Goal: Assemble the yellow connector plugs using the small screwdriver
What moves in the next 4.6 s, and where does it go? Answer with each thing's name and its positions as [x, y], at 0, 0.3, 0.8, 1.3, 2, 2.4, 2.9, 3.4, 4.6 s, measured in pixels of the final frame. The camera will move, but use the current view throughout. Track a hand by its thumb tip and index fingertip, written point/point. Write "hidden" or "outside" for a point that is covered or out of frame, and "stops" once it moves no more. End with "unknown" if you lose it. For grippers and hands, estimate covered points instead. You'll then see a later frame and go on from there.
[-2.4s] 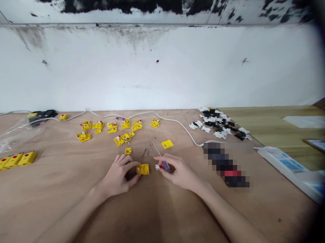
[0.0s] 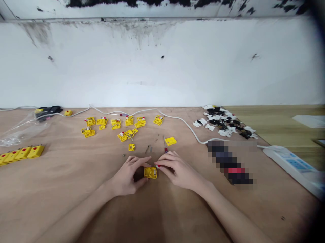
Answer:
open yellow connector housing: [151, 173] [150, 176] [150, 180] [150, 174] stops
small red and white button piece: [157, 167] [157, 166] [160, 164] [155, 171] [153, 173] [155, 168] [152, 173] stops
left hand: [146, 178]/[153, 158] [152, 191]/[154, 165] [150, 194]/[155, 168] [151, 185]/[147, 171] [153, 187]/[148, 170] [153, 187]/[149, 170] [153, 186]/[148, 171] [153, 186]/[148, 171] [125, 152]/[129, 146]
right hand: [161, 167]/[154, 166] [160, 167]/[154, 167] [161, 165]/[156, 164] [154, 172]/[153, 170] [152, 174]/[149, 173] [155, 170]/[152, 167] [155, 174]/[148, 174] [153, 174]/[146, 174] [169, 159]/[160, 160]

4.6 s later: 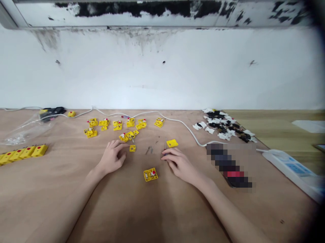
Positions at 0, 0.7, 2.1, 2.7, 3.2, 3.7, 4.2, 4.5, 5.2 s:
small screwdriver with purple and red handle: [165, 150] [167, 146] [170, 155] [160, 167] [163, 164] [165, 160] hidden hidden hidden
left hand: [126, 153]/[130, 148] [125, 148]/[126, 147] [136, 162]/[137, 161] [138, 167]/[140, 167] [135, 168]/[136, 166] [134, 166]/[136, 167] [140, 173]/[144, 174] [144, 172]/[147, 172] [151, 172]/[151, 178]
right hand: [169, 160]/[161, 161] [168, 157]/[161, 154] [172, 158]/[168, 152] [157, 174]/[153, 167] [155, 176]/[151, 166] [164, 162]/[157, 155] [155, 178]/[152, 170] [154, 179]/[151, 170] [155, 173]/[152, 173]

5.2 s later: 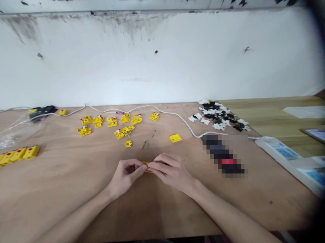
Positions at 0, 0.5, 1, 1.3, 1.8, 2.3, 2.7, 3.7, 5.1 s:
right hand: [151, 167]/[149, 167] [151, 166]/[149, 167] [150, 166]/[147, 166] [152, 166]/[145, 164] [152, 175]/[150, 164] [152, 173]/[150, 164] [152, 173]/[150, 163] [151, 165]/[151, 167] [149, 167]/[149, 167]

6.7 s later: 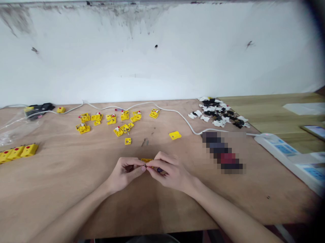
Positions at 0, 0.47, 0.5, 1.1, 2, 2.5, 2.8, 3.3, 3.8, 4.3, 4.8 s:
small screwdriver with purple and red handle: [158, 169] [160, 171] [160, 171] hidden hidden hidden hidden hidden [165, 146] [144, 143] [136, 143]
tiny metal screw: [146, 165] [146, 165] [146, 165] hidden hidden hidden hidden hidden [143, 157] [135, 156] [134, 155]
left hand: [148, 168]/[150, 170] [146, 165]/[148, 169] [146, 164]/[147, 169] [141, 165]/[139, 168] [145, 167]/[147, 168] [144, 168]/[147, 168] [143, 168]/[146, 168] [145, 167]/[148, 167] [142, 158]/[142, 161] [132, 155]/[134, 156] [132, 158]/[134, 158]
right hand: [150, 167]/[148, 167] [150, 167]/[147, 165] [150, 167]/[147, 165] [152, 170]/[150, 161] [152, 170]/[150, 160] [152, 170]/[150, 161] [151, 170]/[150, 161] [151, 170]/[149, 161] [163, 149]/[157, 144] [143, 140]/[147, 135] [134, 140]/[136, 137]

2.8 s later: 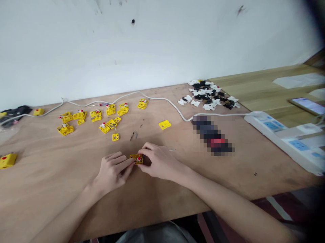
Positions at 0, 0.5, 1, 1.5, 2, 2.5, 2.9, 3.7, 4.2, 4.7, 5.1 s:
small screwdriver with purple and red handle: hidden hidden [150, 138] [126, 138] [118, 139] [116, 141] [113, 141] [111, 145] [110, 146] hidden hidden
tiny metal screw: hidden hidden [129, 152] [123, 152] [122, 151] [122, 151] [122, 154] hidden hidden [123, 153] hidden
left hand: [132, 163]/[135, 162] [133, 162]/[137, 161] [128, 154]/[130, 157] [120, 152]/[122, 152] [120, 154]/[123, 154] [119, 154]/[121, 156] [119, 155]/[121, 155] [119, 154]/[120, 158] [120, 153]/[123, 155] [120, 155]/[123, 156] [130, 161]/[128, 166]
right hand: [140, 164]/[139, 155] [140, 164]/[138, 155] [148, 142]/[142, 138] [123, 135]/[128, 130] [115, 137]/[118, 132] [115, 139]/[115, 135] [111, 142]/[112, 137] [112, 144]/[105, 145] [112, 143]/[103, 147] [137, 153]/[132, 145] [138, 166]/[140, 155]

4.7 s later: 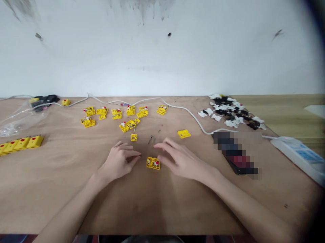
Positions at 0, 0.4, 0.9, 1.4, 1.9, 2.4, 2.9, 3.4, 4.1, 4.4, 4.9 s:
small screwdriver with purple and red handle: hidden hidden hidden hidden [182, 147] [166, 157] [159, 158] stops
left hand: [139, 156]/[141, 158] [149, 164]/[147, 169] [150, 163]/[149, 169] [153, 165]/[153, 169] [151, 168]/[152, 169] [151, 167]/[151, 171] [150, 168]/[155, 167] [150, 169]/[153, 171] stops
right hand: [159, 157]/[154, 148] [156, 170]/[158, 160] [156, 170]/[158, 160] [156, 170]/[158, 161] [185, 141]/[182, 131] [170, 157]/[170, 151] [162, 159]/[157, 152] [164, 159]/[159, 153] [160, 163]/[152, 152] [159, 163]/[148, 148] [158, 163]/[151, 148]

